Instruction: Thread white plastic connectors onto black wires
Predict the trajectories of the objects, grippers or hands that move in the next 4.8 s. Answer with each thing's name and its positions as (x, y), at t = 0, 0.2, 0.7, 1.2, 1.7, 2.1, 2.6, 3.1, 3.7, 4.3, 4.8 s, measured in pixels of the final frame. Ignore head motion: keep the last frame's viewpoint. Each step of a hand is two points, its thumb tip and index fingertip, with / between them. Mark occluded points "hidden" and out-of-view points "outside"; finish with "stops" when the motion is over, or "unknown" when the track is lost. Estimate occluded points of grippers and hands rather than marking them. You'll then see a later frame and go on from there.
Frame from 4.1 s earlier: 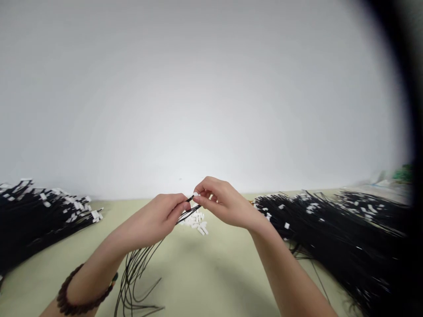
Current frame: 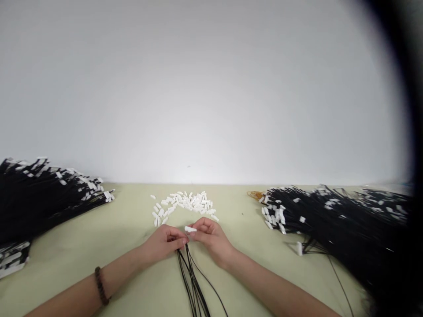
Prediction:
black wire bundle with white end connector: (191, 277) (188, 276) (181, 276) (183, 274) (181, 272) (182, 272) (181, 274) (180, 272) (181, 272) (178, 268) (174, 272)
white plastic connector: (190, 229) (194, 226) (197, 231) (195, 232) (192, 225) (189, 230) (189, 234) (188, 234) (188, 230) (181, 220) (178, 224)
left hand: (187, 239)/(187, 248) (184, 240)/(189, 237) (184, 232)/(187, 239) (184, 234)/(186, 241) (182, 232)/(185, 234) (182, 232)/(185, 235) (184, 237)/(187, 242) (183, 234)/(185, 241) (184, 231)/(183, 242) (176, 222)/(178, 227) (174, 224)/(174, 228)
right hand: (193, 234)/(195, 231) (198, 226)/(198, 225) (199, 233)/(197, 213) (194, 241)/(193, 233) (192, 231)/(187, 221) (193, 232)/(187, 230) (193, 233)/(186, 234) (192, 234)/(186, 233) (187, 239)/(188, 246) (210, 217)/(206, 218) (244, 176)/(239, 173)

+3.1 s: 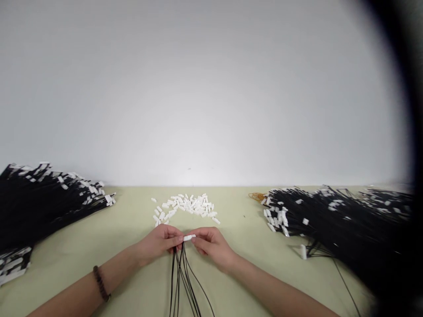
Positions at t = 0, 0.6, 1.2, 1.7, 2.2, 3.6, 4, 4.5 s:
black wire bundle with white end connector: (182, 277) (182, 277) (179, 273) (175, 277) (175, 278) (176, 281) (175, 282) (173, 287)
white plastic connector: (189, 238) (188, 234) (182, 223) (179, 228) (179, 228) (181, 232) (181, 235) (184, 240)
left hand: (184, 238)/(186, 245) (185, 235)/(185, 247) (177, 226)/(179, 230) (175, 228)/(175, 232) (174, 227)/(174, 231) (177, 231)/(177, 237) (177, 235)/(177, 241) (179, 240)/(178, 247)
right hand: (193, 238)/(187, 237) (188, 243)/(189, 250) (211, 221)/(207, 222) (245, 178)/(239, 175) (197, 244)/(198, 254) (195, 254)/(199, 261) stops

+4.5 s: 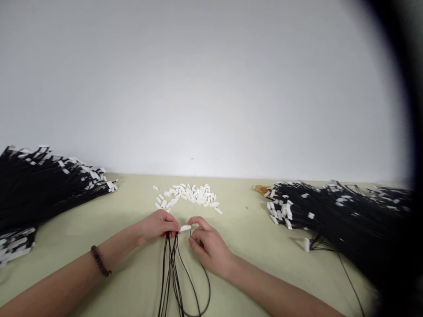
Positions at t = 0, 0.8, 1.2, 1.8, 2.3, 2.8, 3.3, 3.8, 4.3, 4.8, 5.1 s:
black wire bundle with white end connector: (174, 272) (175, 274) (175, 273) (175, 272) (175, 270) (166, 259) (176, 273) (180, 271) (179, 268) stops
white plastic connector: (186, 228) (187, 231) (187, 232) (187, 231) (186, 227) (184, 212) (190, 234) (188, 228) (187, 224) stops
left hand: (181, 228)/(180, 234) (181, 230)/(181, 237) (183, 230)/(179, 238) (184, 230)/(180, 239) (183, 226)/(178, 235) (178, 211)/(174, 220) (185, 233)/(180, 242) (185, 229)/(182, 239) (183, 224)/(180, 233) (182, 224)/(179, 232) (182, 222)/(182, 230)
right hand: (195, 241)/(199, 250) (196, 238)/(197, 248) (196, 238)/(197, 246) (197, 238)/(196, 243) (193, 233)/(195, 240) (203, 235)/(195, 231) (200, 226)/(196, 218) (187, 238)/(187, 249) (207, 231)/(199, 233) (271, 166)/(263, 165) (225, 199)/(224, 200)

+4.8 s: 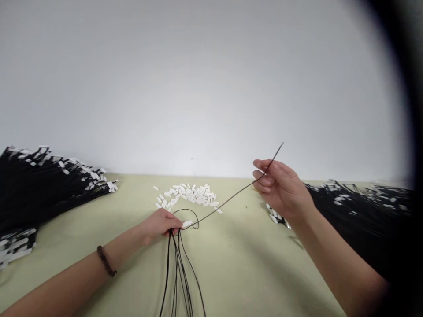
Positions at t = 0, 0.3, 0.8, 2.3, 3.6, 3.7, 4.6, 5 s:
right hand: (271, 166)/(263, 164) (225, 198)/(224, 200) (201, 232)/(205, 240) (200, 241)/(197, 245) (196, 234)/(193, 229) (190, 243)/(190, 252) (221, 212)/(216, 218) (253, 170)/(247, 167)

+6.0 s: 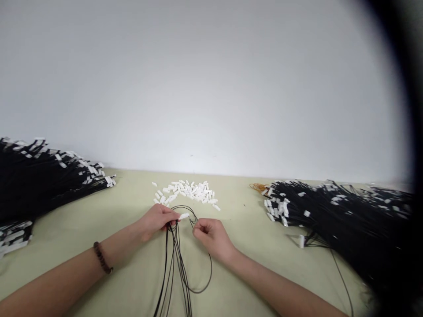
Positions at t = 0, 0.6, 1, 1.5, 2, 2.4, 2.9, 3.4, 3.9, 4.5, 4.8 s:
black wire bundle with white end connector: (176, 264) (177, 264) (175, 266) (174, 266) (173, 268) (173, 265) (156, 246) (165, 263) (173, 267) (177, 267) (177, 266)
white plastic connector: (184, 216) (184, 217) (186, 218) (186, 219) (187, 221) (186, 219) (174, 194) (187, 227) (188, 219) stops
left hand: (181, 214)/(178, 223) (182, 215)/(181, 223) (183, 217)/(181, 225) (183, 217)/(182, 225) (184, 219)/(180, 230) (184, 218)/(180, 228) (170, 193)/(169, 204) (184, 223)/(179, 233) (185, 220)/(184, 230) stops
right hand: (199, 232)/(199, 238) (198, 230)/(196, 239) (199, 230)/(199, 239) (198, 230)/(198, 238) (198, 230)/(196, 238) (196, 229)/(195, 237) (193, 234)/(188, 235) (202, 216)/(197, 210) (182, 230)/(187, 242) (184, 231)/(189, 242) (186, 232)/(186, 240)

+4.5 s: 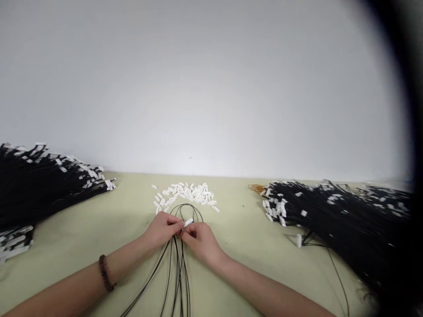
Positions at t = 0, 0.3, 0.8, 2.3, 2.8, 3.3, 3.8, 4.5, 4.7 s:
right hand: (184, 233)/(189, 244) (185, 234)/(185, 242) (196, 236)/(189, 230) unknown

